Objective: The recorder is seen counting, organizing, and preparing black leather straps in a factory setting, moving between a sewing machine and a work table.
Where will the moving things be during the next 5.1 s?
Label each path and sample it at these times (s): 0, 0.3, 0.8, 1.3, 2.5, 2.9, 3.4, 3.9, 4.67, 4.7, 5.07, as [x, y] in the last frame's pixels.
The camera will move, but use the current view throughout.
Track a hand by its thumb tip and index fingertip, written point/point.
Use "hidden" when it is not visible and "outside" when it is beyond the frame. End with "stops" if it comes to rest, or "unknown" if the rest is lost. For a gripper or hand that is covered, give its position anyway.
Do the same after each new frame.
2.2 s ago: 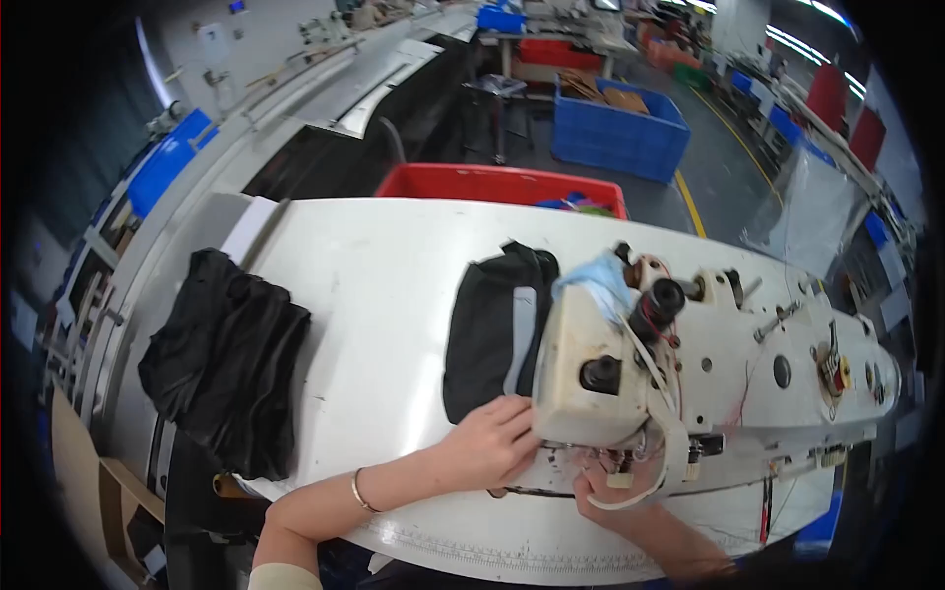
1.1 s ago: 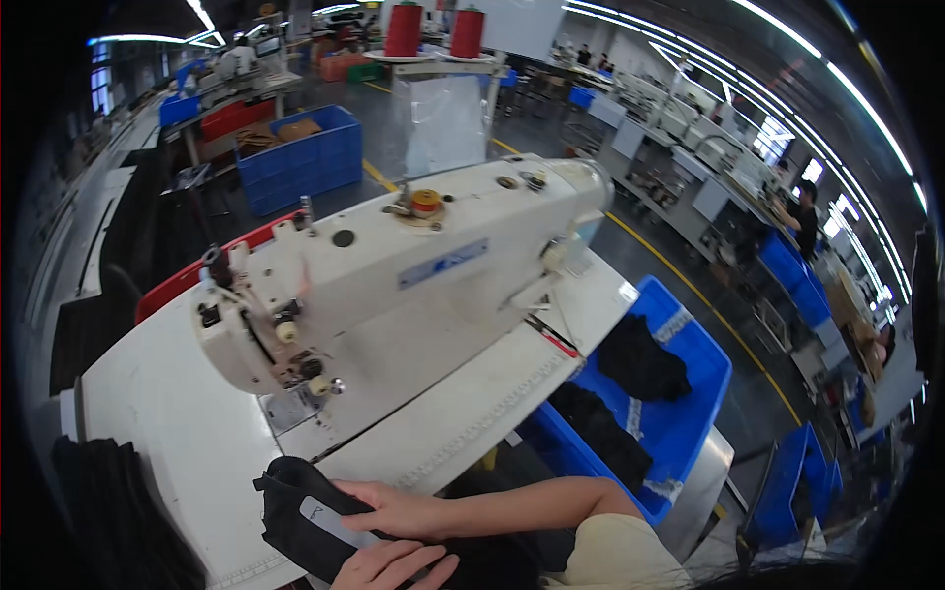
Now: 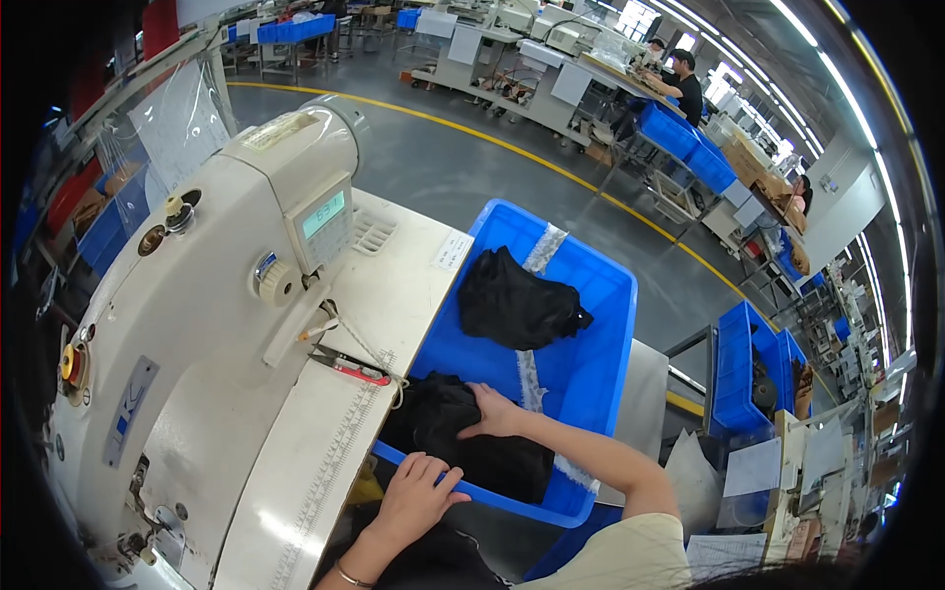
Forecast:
blue plastic bin: [532, 366] [523, 365] [521, 364] [515, 395] [505, 384] [494, 402] [512, 400] [512, 428] [508, 392] [506, 389] [489, 383]
stack of black fabric pieces: [465, 435] [464, 437] [460, 434] [510, 467] [509, 332] [515, 325] [515, 325] [515, 325] hidden hidden hidden
stack of black fabric pieces: hidden hidden hidden hidden [460, 475] [460, 475] [463, 481] [561, 335] [522, 310] [521, 309] [513, 316]
left hand: [466, 498]/[460, 474] [465, 501]/[458, 477] [471, 512]/[464, 489] [481, 563]/[486, 541] [486, 565]/[481, 547] [485, 561]/[476, 542] [489, 559]/[480, 540] [486, 555]/[479, 532] [479, 561]/[477, 533] [480, 562]/[479, 534] [470, 552]/[468, 533]
right hand: [460, 440]/[466, 383] [462, 439]/[465, 384] [472, 448]/[475, 408] [528, 463]/[496, 431] [506, 335]/[503, 307] [496, 363]/[490, 340] [472, 487]/[472, 470] [593, 343]/[578, 335] [513, 314]/[515, 298] [522, 299]/[531, 273] [485, 338]/[501, 305]

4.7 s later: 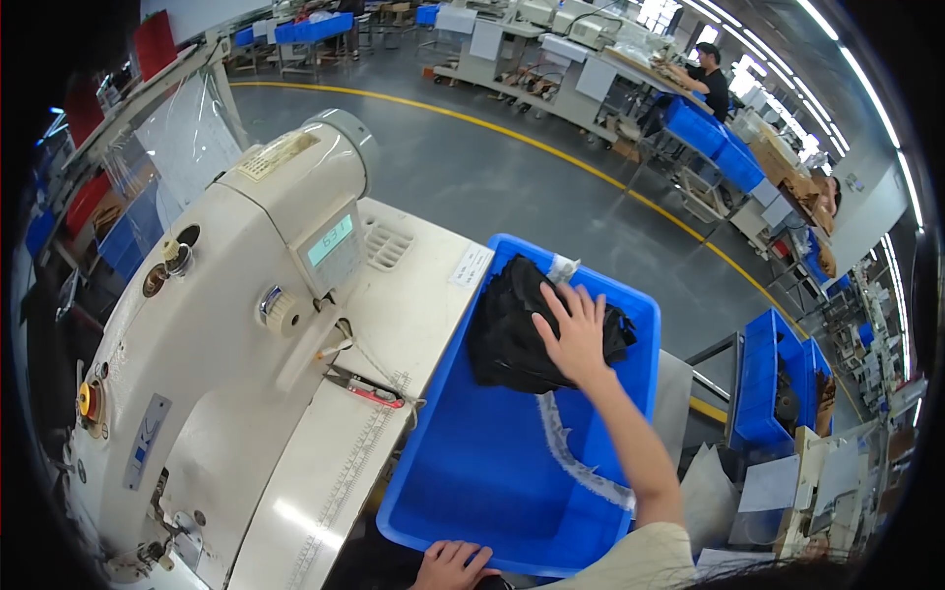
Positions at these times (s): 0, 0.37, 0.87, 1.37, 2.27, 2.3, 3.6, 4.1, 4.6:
blue plastic bin: [520, 413] [503, 404] [514, 418] [481, 458] hidden hidden hidden hidden hidden
left hand: [487, 575]/[488, 548] [479, 564]/[478, 546] [515, 532]/[506, 514] [450, 547]/[443, 520] outside outside outside outside outside
right hand: [540, 317]/[550, 289] [505, 350]/[521, 317] [577, 401]/[581, 383] [452, 526]/[438, 486] outside outside outside outside outside

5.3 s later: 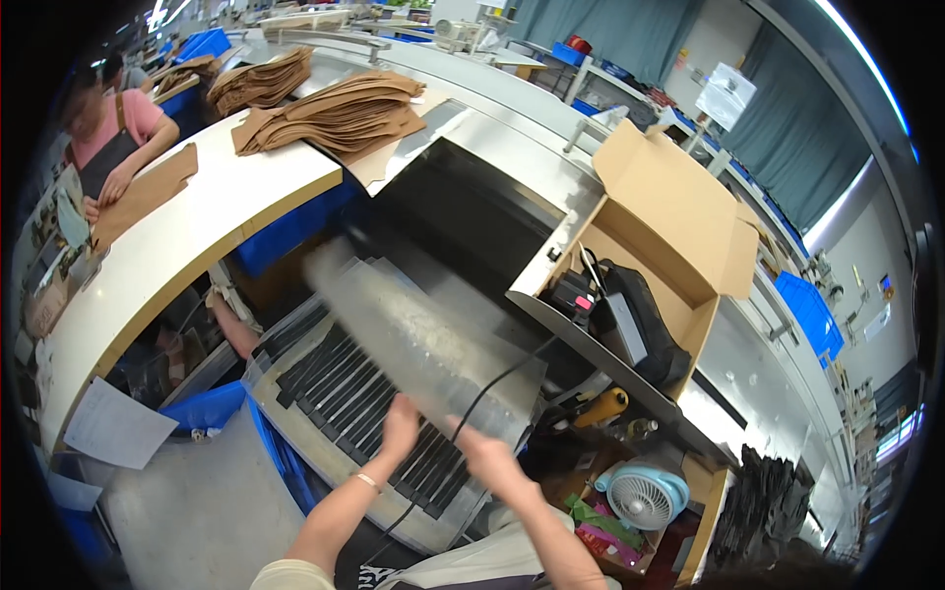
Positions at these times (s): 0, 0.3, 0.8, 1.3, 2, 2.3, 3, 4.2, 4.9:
translucent plastic sheet: [425, 351] [406, 388] [337, 443] [213, 521] [208, 501] stops
bundle of black leather straps: [369, 420] [369, 420] [369, 420] [369, 420] [369, 420] [369, 420] [633, 451] [568, 447] [566, 442]
left hand: [417, 406]/[415, 396] [338, 441]/[332, 428] [332, 542]/[304, 509] outside/[179, 588] [423, 478]/[425, 474] [495, 435]/[491, 428] [485, 440]/[483, 432] [462, 418]/[457, 412] [486, 469]/[485, 493]
right hand: [470, 447]/[453, 425] [411, 487]/[394, 458] [510, 509]/[520, 467] [383, 562]/[371, 551] [499, 503]/[487, 502] [510, 501]/[499, 497] [613, 481]/[590, 470] [561, 445]/[535, 453] [556, 445]/[535, 466]

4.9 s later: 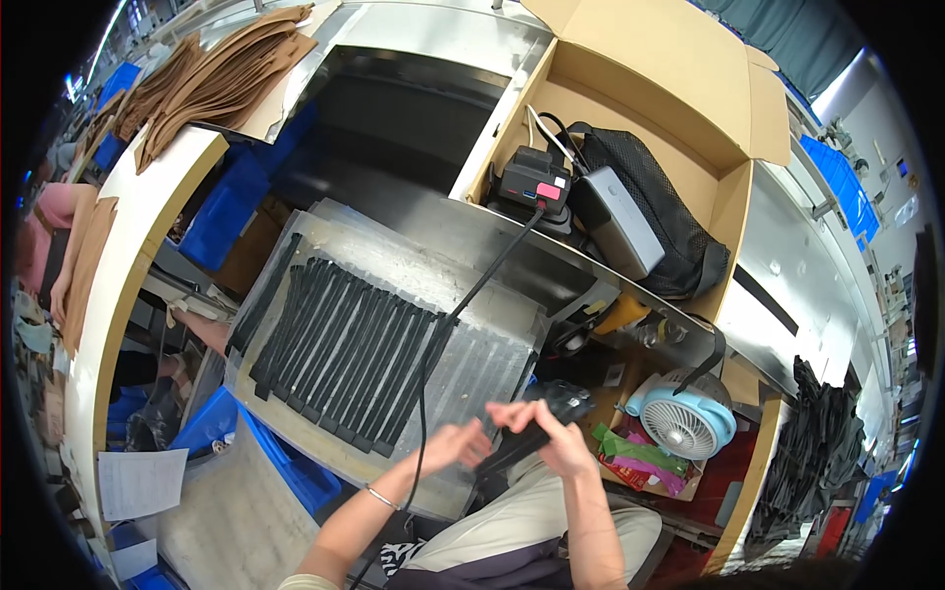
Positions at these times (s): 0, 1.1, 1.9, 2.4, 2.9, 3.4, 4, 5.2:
bundle of black leather straps: [534, 422] [527, 405] [480, 409] [565, 429] [530, 413] [526, 408] [463, 414] [578, 488]
left hand: [478, 422]/[485, 447] [408, 338]/[404, 338] [426, 388]/[421, 375] [439, 391]/[446, 392] [506, 446]/[480, 380] [385, 333]/[372, 328] [437, 408]/[440, 400] [426, 399]/[420, 395]
right hand: [544, 398]/[520, 429] [514, 387]/[516, 422] [469, 397]/[455, 407] [571, 413]/[540, 411] [531, 396]/[510, 405] [517, 400]/[492, 413] [443, 383]/[438, 401] [631, 483]/[608, 491]

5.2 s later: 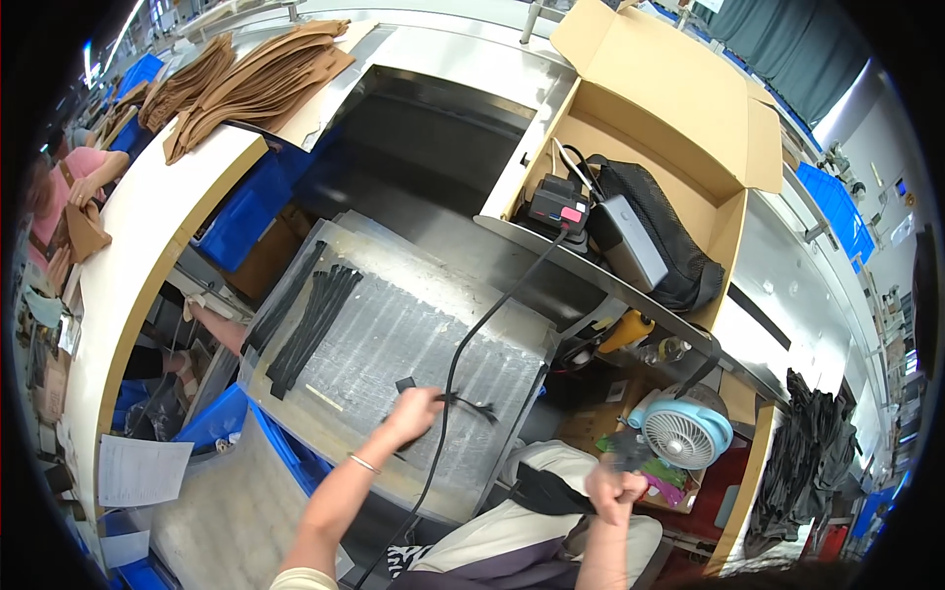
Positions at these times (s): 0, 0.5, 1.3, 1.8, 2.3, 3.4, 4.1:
bundle of black leather straps: [591, 481] [553, 441] [618, 433] [559, 433] [562, 439] [592, 440] [586, 441]
left hand: [445, 404]/[438, 400] [510, 447]/[521, 448] [473, 419]/[470, 407] [537, 451]/[536, 392] [529, 457]/[527, 400] [526, 426]/[530, 420] [518, 449]/[525, 443]
right hand: [638, 476]/[617, 484] [561, 423]/[542, 421] [625, 412]/[610, 402] [545, 431]/[543, 421] [536, 451]/[534, 435] [590, 429]/[585, 430] [588, 424]/[581, 422]

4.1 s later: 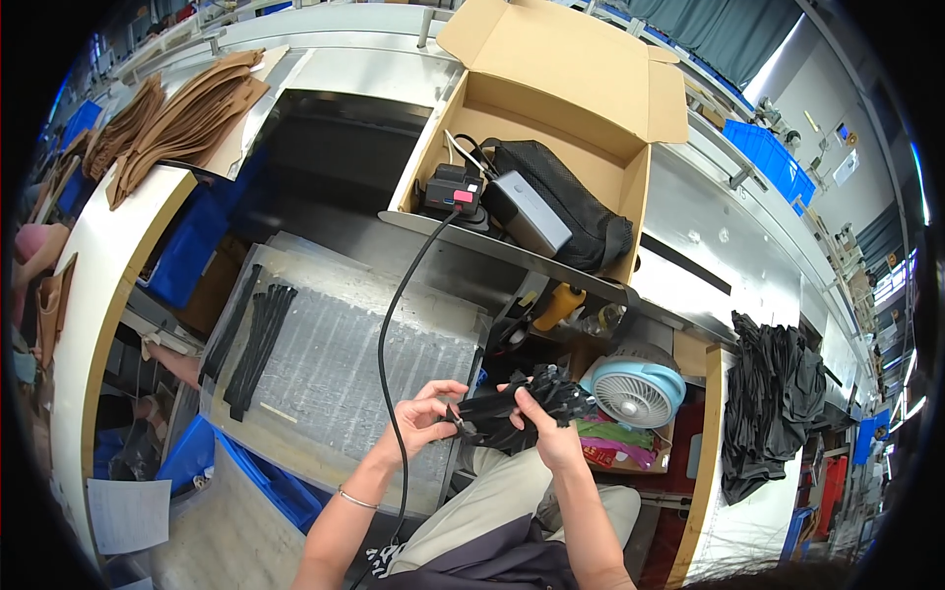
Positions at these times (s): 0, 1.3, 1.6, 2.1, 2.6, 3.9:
bundle of black leather straps: [520, 410] [532, 426] [525, 417] [488, 423] [451, 426] [536, 417]
left hand: [456, 429]/[460, 421] [440, 446]/[434, 391] [274, 324]/[259, 323] [289, 346]/[280, 340] [429, 407]/[431, 389] [291, 379]/[297, 362]
right hand: [517, 393]/[511, 392] [553, 402]/[523, 413] [539, 394]/[528, 406] [507, 391]/[496, 405] [478, 385]/[445, 404] [567, 390]/[546, 395]

